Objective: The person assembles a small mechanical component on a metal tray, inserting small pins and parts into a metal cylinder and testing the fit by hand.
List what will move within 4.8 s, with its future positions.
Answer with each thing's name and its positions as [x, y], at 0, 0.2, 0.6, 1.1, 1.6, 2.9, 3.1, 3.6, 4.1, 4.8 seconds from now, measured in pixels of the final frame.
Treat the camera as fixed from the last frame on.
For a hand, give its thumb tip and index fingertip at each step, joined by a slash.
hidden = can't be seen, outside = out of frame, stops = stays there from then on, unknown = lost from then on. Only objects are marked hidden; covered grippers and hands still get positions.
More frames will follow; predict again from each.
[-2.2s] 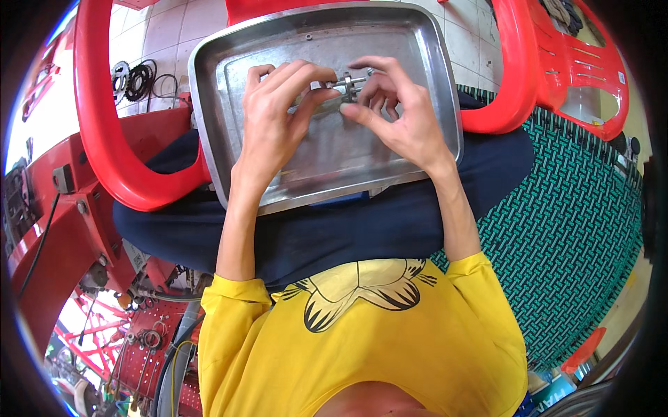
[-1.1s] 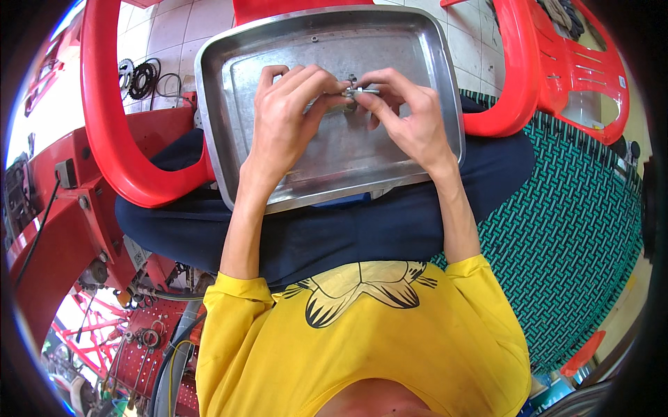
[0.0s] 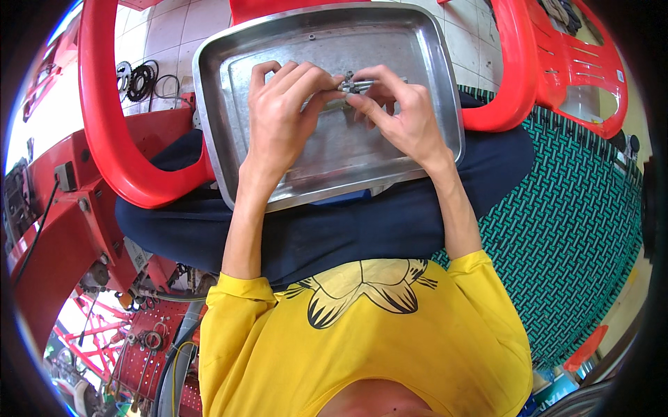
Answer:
right hand: [349, 100]/[354, 75] [350, 103]/[353, 76] [350, 98]/[351, 78] [359, 90]/[353, 79] [357, 92]/[352, 81] [356, 93]/[354, 84] [355, 92]/[354, 85] [341, 119]/[353, 86] [345, 110]/[353, 85] [346, 105]/[353, 86]

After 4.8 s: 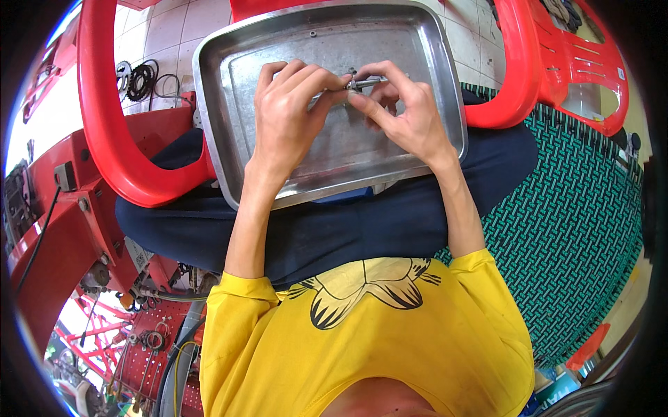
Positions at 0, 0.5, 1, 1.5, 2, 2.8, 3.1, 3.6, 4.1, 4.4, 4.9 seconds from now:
long silver bolt with fitted nut: [364, 83] [368, 86] [369, 87] [379, 109] [399, 106] [394, 104] [392, 100] [401, 104] [408, 104] [405, 103] [399, 104]
left hand: [343, 91]/[340, 85] [339, 95]/[346, 83] [346, 97]/[343, 89] [358, 117]/[360, 105] [435, 397]/[461, 380] outside outside/[482, 414] outside/[484, 412] outside/[475, 399] outside/[477, 397] outside/[474, 408]
right hand: [348, 102]/[355, 83] [349, 102]/[358, 83] [360, 92]/[360, 84] [377, 107]/[373, 105] [392, 106]/[391, 105] [384, 107]/[385, 103] [386, 103]/[387, 99] [392, 102]/[392, 99] [401, 104]/[400, 104] [399, 103]/[399, 103] [392, 105]/[393, 102]

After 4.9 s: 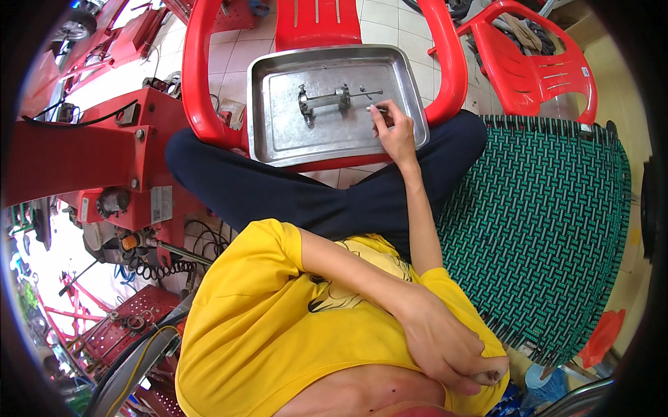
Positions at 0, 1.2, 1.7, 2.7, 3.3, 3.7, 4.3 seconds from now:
long silver bolt with fitted nut: [377, 109] [306, 55] [310, 56] [326, 62] [297, 57] [278, 55] [281, 59]
small silver hex nut: [325, 68] [325, 68] [321, 67] [328, 48] hidden hidden hidden
left hand: [465, 392]/[477, 372] [302, 54]/[307, 67] [309, 58]/[311, 67] [321, 66]/[320, 68] [296, 55]/[302, 61] [272, 57]/[284, 62] [272, 60]/[282, 66]
right hand: [371, 109]/[374, 110] [324, 75]/[330, 66] [323, 74]/[328, 66] [333, 58]/[333, 60] [348, 76]/[349, 70] [359, 77]/[359, 73] [337, 91]/[343, 90]

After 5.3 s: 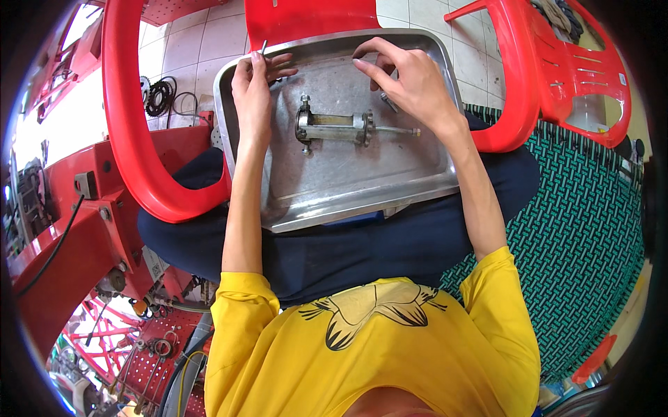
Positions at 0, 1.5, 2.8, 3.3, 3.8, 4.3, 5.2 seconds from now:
long silver bolt with fitted nut: [262, 50] [288, 51] [300, 54] [304, 53] [334, 59] [340, 64] [340, 63]
left hand: [255, 50]/[274, 54] [281, 52]/[296, 57] [292, 54]/[305, 65] [295, 54]/[307, 66] [330, 70]/[325, 66] [337, 77]/[329, 70] [335, 74]/[326, 68]
right hand: [360, 65]/[359, 55] [357, 69]/[359, 60] [342, 99]/[347, 80] [346, 102]/[352, 87] [358, 60]/[361, 51] stops

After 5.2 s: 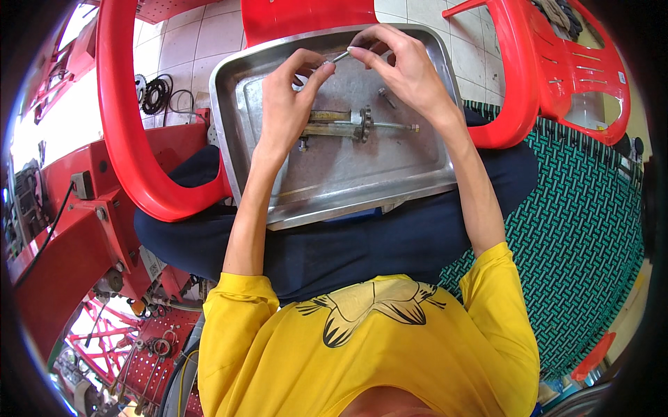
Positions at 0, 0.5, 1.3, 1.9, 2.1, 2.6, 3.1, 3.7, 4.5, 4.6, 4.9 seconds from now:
long silver bolt with fitted nut: [338, 58] [339, 64] [338, 63] [338, 66] [339, 66] [338, 63] [339, 64] [341, 66] [379, 103] [373, 100] [350, 51]
small silver hex nut: [350, 51] [352, 59] [349, 60] [350, 64] [352, 65] [349, 61] [348, 63] [351, 65] [388, 102] [383, 99] [371, 85]
left hand: [333, 70]/[324, 64] [335, 75]/[324, 66] [333, 73]/[321, 66] [332, 73]/[323, 66] [332, 72]/[323, 65] [332, 71]/[322, 64] [331, 71]/[322, 64] [335, 73]/[325, 65] [362, 112]/[356, 98] [361, 107]/[352, 95] [339, 60]/[332, 51]
right hand: [352, 54]/[356, 44] [350, 55]/[356, 54] [353, 47]/[353, 57] [353, 57]/[356, 58] [352, 67]/[356, 62] [349, 65]/[352, 62] [349, 62]/[351, 65] [347, 64]/[355, 33] [377, 107]/[378, 69] [373, 108]/[375, 71] [355, 52]/[357, 29]

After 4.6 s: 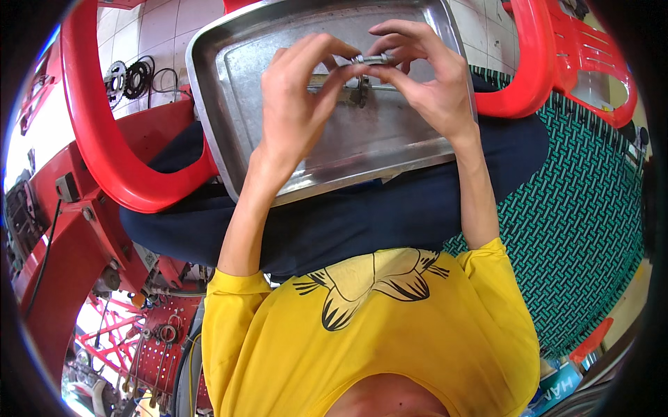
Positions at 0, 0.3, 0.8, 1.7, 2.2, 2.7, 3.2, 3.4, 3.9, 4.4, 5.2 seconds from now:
long silver bolt with fitted nut: [372, 59] [343, 6] [332, 25] [317, 19] [325, 21] [332, 23] [337, 22] [334, 22] [335, 24] stops
small silver hex nut: [383, 58] [368, 44] [344, 22] [323, 15] [326, 20] [332, 23] stops
left hand: [358, 68]/[347, 54] [331, 17]/[322, 8] [321, 36]/[312, 27] [315, 33]/[301, 29] [318, 33]/[304, 30] [323, 34]/[307, 33] [326, 36]/[310, 36] stops
right hand: [372, 69]/[373, 28] [350, 6]/outside [336, 36]/[342, 20] outside/[331, 20] [357, 2]/[332, 21] outside outside outside outside outside [333, 31]/[339, 4]

